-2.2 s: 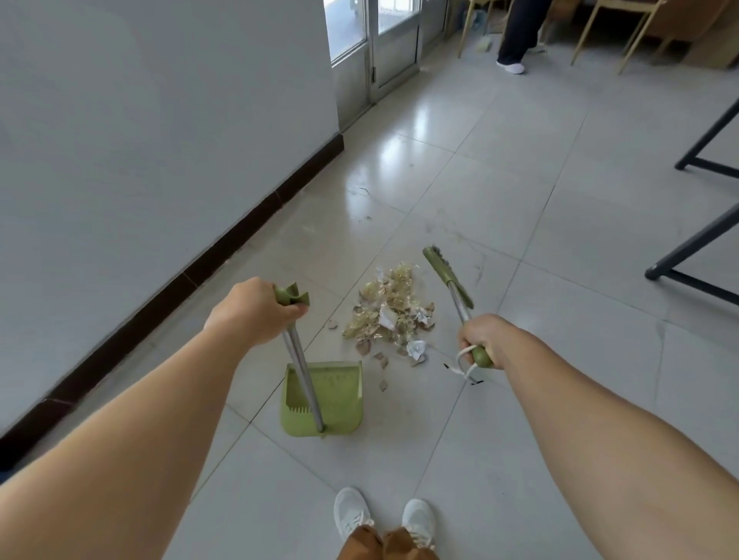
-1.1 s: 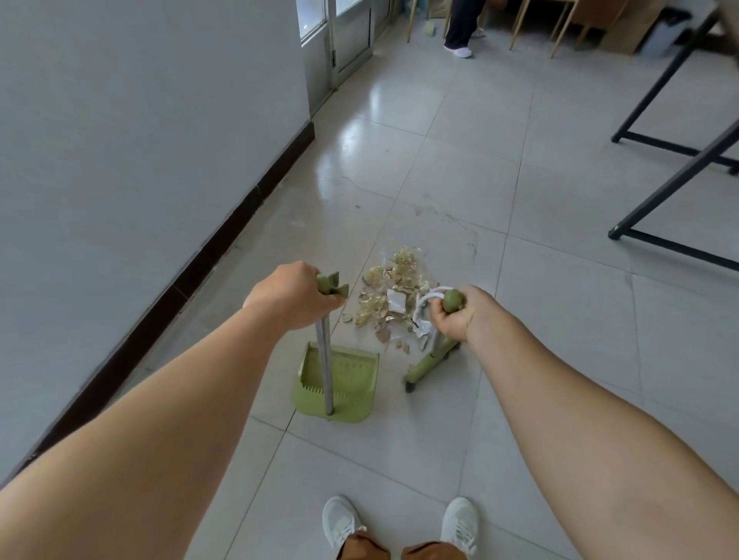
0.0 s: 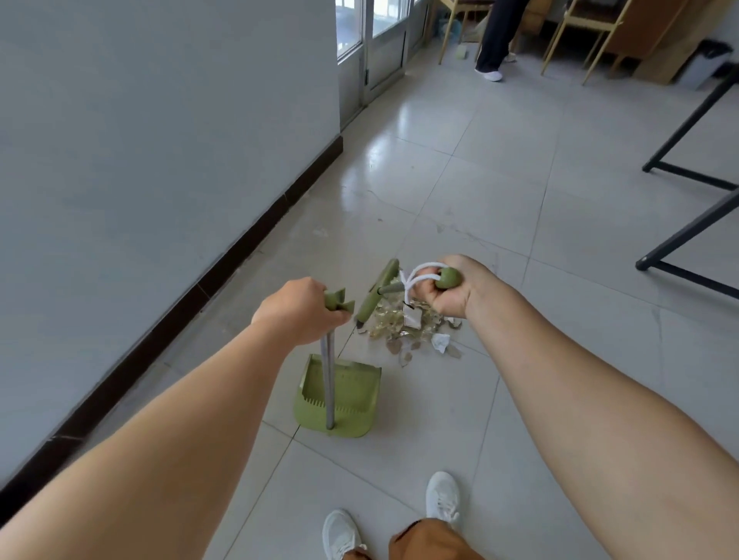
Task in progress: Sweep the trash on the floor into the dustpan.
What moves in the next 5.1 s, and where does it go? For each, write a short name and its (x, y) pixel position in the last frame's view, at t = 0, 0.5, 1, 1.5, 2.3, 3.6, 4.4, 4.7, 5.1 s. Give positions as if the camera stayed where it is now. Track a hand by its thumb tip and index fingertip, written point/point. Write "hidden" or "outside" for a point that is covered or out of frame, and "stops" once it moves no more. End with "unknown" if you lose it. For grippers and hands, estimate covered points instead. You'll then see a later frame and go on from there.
green long-handled dustpan: (335, 393) (378, 354) (415, 331) (432, 336) (450, 291) (431, 314) (429, 333) stops
green broom with metal handle: (401, 286) (412, 282) (459, 244) (472, 214) (502, 223) (470, 310) (514, 282) (540, 298) (516, 299)
pile of paper scraps and peels: (406, 320) (417, 308) (439, 295) (442, 286) (442, 286) (461, 306) (467, 314) stops
left hand: (352, 309)/(323, 319) (379, 287)/(357, 298) (413, 265)/(389, 276) (436, 273)/(416, 277) (453, 264)/(439, 269) (433, 273)/(421, 274) (431, 293)/(417, 293) (432, 299)/(418, 295) (435, 298)/(422, 293)
right hand: (425, 275)/(424, 268) (432, 271)/(440, 268) (498, 233)/(504, 236) (498, 226)/(501, 231) (516, 243)/(518, 246) (505, 349)/(517, 356) (544, 313)/(558, 321) (556, 325)/(553, 325) (514, 299)/(516, 296)

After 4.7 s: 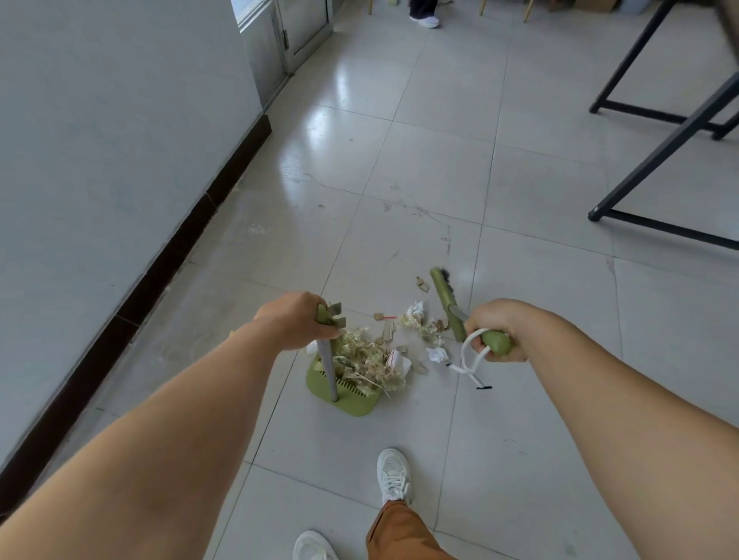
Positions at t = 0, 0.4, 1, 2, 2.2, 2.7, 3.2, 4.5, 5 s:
green long-handled dustpan: (339, 381) (340, 378) (350, 358) (336, 387) (327, 406) (287, 442) (267, 438) (197, 403) (177, 404)
green broom with metal handle: (460, 315) (435, 318) (446, 266) (363, 394) (370, 405) (339, 367) (285, 345) (352, 362) (268, 345)
pile of paper scraps and peels: (375, 356) (376, 352) (381, 331) (357, 377) (342, 396) (304, 415) (275, 408) (213, 381) (194, 379)
left hand: (338, 331)/(322, 329) (342, 330)/(328, 324) (342, 319)/(332, 317) (333, 342)/(321, 342) (321, 363)/(309, 365) (275, 401)/(263, 406) (244, 412)/(229, 425) (178, 365)/(167, 363) (165, 366)/(159, 359)
right hand: (480, 345)/(474, 349) (434, 316)/(433, 316) (462, 292)/(463, 304) (391, 452)/(394, 463) (402, 446)/(406, 458) (390, 401)/(391, 405) (325, 358)/(330, 363) (363, 387)/(356, 381) (282, 349)/(275, 352)

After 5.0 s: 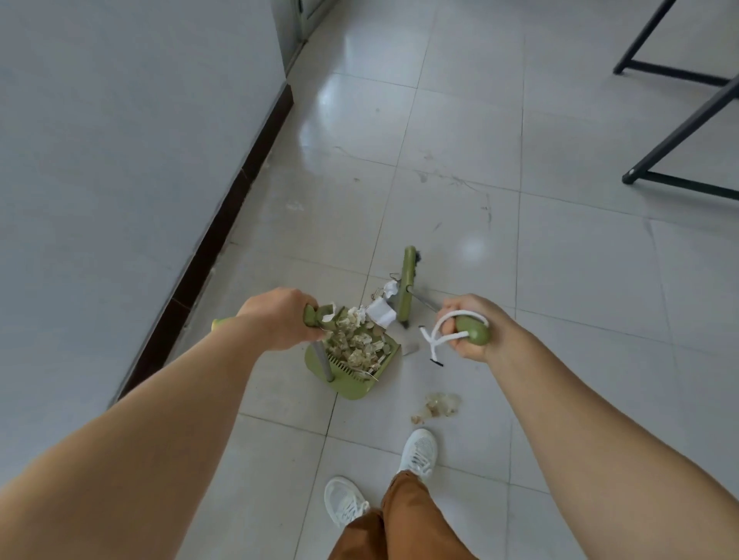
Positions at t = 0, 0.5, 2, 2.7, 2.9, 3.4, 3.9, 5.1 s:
green long-handled dustpan: (342, 367) (347, 331) (290, 388) (272, 421) (269, 423) (263, 410) (272, 390) (287, 390)
green broom with metal handle: (428, 304) (434, 260) (414, 386) (403, 426) (403, 390) (369, 345) (338, 351) (377, 331)
pile of paper scraps and peels: (360, 341) (363, 308) (309, 374) (291, 406) (289, 408) (283, 394) (285, 377) (304, 374)
left hand: (325, 331)/(314, 324) (313, 305)/(306, 300) (276, 338)/(270, 334) (264, 363)/(256, 356) (260, 365)/(257, 356) (243, 366)/(242, 346) (234, 346)/(238, 325) (275, 350)/(269, 330)
right hand: (439, 308)/(443, 310) (444, 287)/(447, 290) (433, 437)/(429, 455) (408, 421)/(410, 423) (420, 408)/(422, 414) (404, 403)/(402, 399) (377, 396)/(376, 377) (418, 404)/(413, 391)

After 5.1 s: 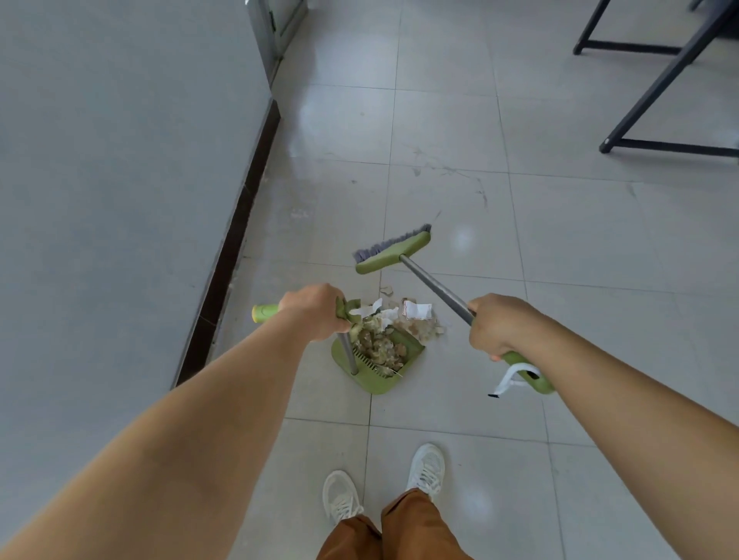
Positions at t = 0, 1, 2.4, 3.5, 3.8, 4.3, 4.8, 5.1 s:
green long-handled dustpan: (367, 359) (366, 354) (366, 343) (381, 326) (375, 346) (362, 390) (353, 403) (351, 399)
green broom with metal handle: (442, 292) (455, 316) (437, 284) (424, 306) (415, 356) (437, 369) (464, 360) (445, 377)
pile of paper scraps and peels: (381, 342) (383, 338) (377, 324) (388, 306) (383, 337) (377, 368) (367, 380) (363, 377)
left hand: (351, 324)/(340, 310) (354, 312)/(342, 301) (347, 308)/(337, 304) (355, 305)/(340, 300) (354, 314)/(343, 310) (339, 352)/(326, 346) (331, 360)/(316, 350) (328, 358)/(315, 347)
right hand: (494, 346)/(483, 339) (500, 355)/(500, 358) (458, 298)/(465, 291) (450, 353)/(457, 363) (452, 407)/(454, 414) (479, 410)/(485, 415) (492, 399)/(497, 406) (449, 383)/(455, 384)

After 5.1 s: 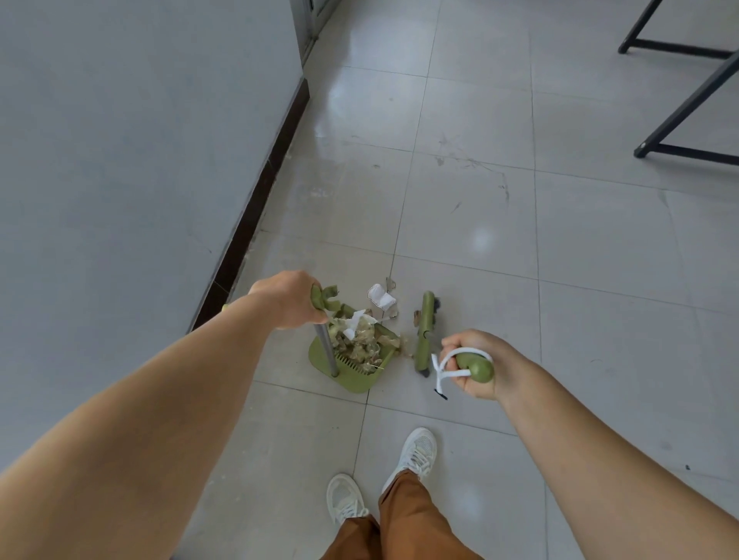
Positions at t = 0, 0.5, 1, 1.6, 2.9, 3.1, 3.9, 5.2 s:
green long-handled dustpan: (346, 359) (344, 358) (348, 347) (340, 353) (374, 223) (424, 174) outside outside
green broom with metal handle: (440, 345) (441, 296) (436, 293) (365, 354) (444, 207) (492, 159) outside outside
pile of paper scraps and peels: (360, 339) (361, 337) (366, 326) (345, 343) (395, 213) (447, 167) outside outside
left hand: (329, 317)/(317, 306) (325, 320)/(314, 310) (321, 325)/(314, 314) (320, 323)/(314, 312) (367, 166)/(359, 147) (417, 116)/(410, 101) outside outside
right hand: (444, 352)/(449, 352) (459, 318)/(467, 317) (450, 328)/(448, 331) (381, 393)/(376, 398) (472, 238)/(475, 245) (517, 190)/(521, 191) outside outside

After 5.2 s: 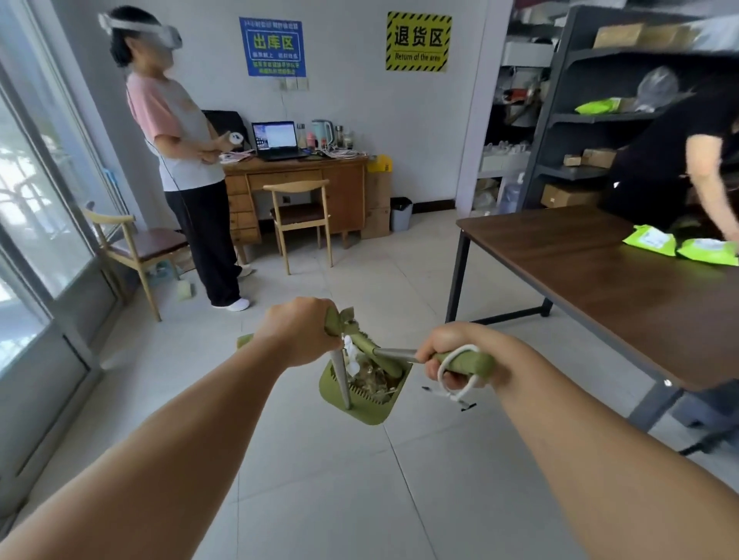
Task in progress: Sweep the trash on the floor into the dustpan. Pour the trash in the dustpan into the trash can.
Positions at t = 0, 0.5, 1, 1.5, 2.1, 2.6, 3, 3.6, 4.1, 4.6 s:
green long-handled dustpan: (356, 390) (378, 260) (381, 208) (399, 178) (415, 161) (430, 150) (439, 140) (430, 134) (438, 134) (437, 134)
green broom with metal handle: (403, 354) (405, 242) (401, 194) (415, 168) (429, 152) (442, 141) (450, 130) (441, 128) stops
pile of paper scraps and peels: (369, 376) (386, 254) (387, 204) (404, 176) (419, 159) (434, 148) (441, 138) (432, 133) stops
left hand: (344, 336)/(336, 324) (370, 234)/(363, 230) (377, 188)/(372, 185) (397, 164)/(393, 162) (415, 149)/(412, 147) (430, 139)/(428, 137) (438, 127)/(435, 126) stops
right hand: (420, 359)/(424, 362) (416, 247)/(419, 243) (410, 197)/(412, 192) (421, 172)/(422, 168) (434, 154)/(435, 151) (446, 143)/(447, 139) (455, 132)/(457, 128) (445, 128)/(448, 126) stops

